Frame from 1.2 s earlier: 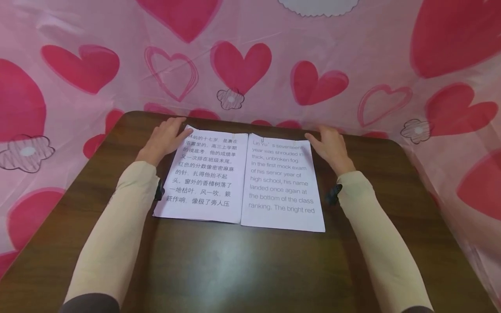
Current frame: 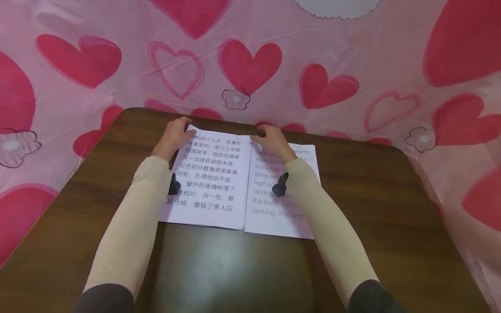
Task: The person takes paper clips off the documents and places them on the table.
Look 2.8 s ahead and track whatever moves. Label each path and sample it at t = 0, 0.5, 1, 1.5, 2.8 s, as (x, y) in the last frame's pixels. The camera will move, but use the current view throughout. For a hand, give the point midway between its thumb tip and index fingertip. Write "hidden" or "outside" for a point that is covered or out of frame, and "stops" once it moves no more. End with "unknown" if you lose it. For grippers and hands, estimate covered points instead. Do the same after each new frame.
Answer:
left hand: (189, 125) (193, 126) (189, 122) (184, 118) (184, 115)
right hand: (253, 131) (243, 139) (242, 133) (237, 125) (231, 121)

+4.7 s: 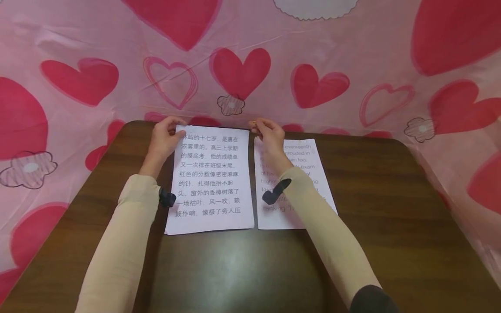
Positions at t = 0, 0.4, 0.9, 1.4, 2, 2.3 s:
yellow paper clip: (252, 128) (299, 129) (332, 151) (336, 160) stops
right hand: (257, 118) (300, 124) (332, 146) (336, 157) (322, 139) (287, 127)

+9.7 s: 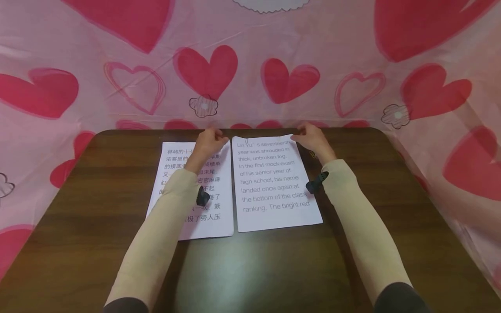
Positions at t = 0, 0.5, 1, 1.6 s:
left hand: (223, 136) (226, 137) (233, 139) (237, 138)

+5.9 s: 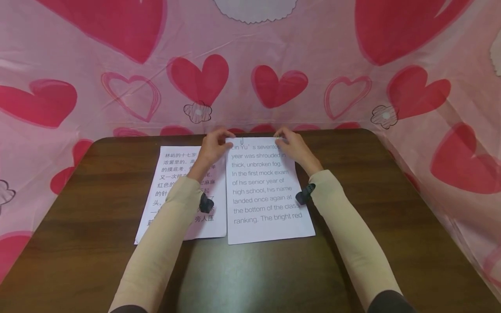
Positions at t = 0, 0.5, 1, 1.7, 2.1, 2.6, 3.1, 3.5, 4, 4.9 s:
orange-yellow paper clip: hidden (279, 136) (280, 135) (284, 130) (291, 132) (305, 136) (315, 143) (316, 152) stops
right hand: (276, 137) (277, 136) (279, 135) (284, 130) (291, 128) (306, 130) (316, 139) (317, 148) (317, 149) (317, 142)

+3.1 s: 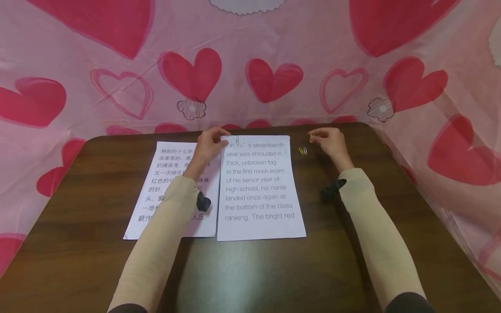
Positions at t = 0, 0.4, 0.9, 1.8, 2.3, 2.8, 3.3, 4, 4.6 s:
orange-yellow paper clip: (311, 138) (313, 147) stops
right hand: (312, 134) (313, 144) (313, 145) (313, 137) (296, 126) (278, 123) (263, 124) (247, 129) (240, 133)

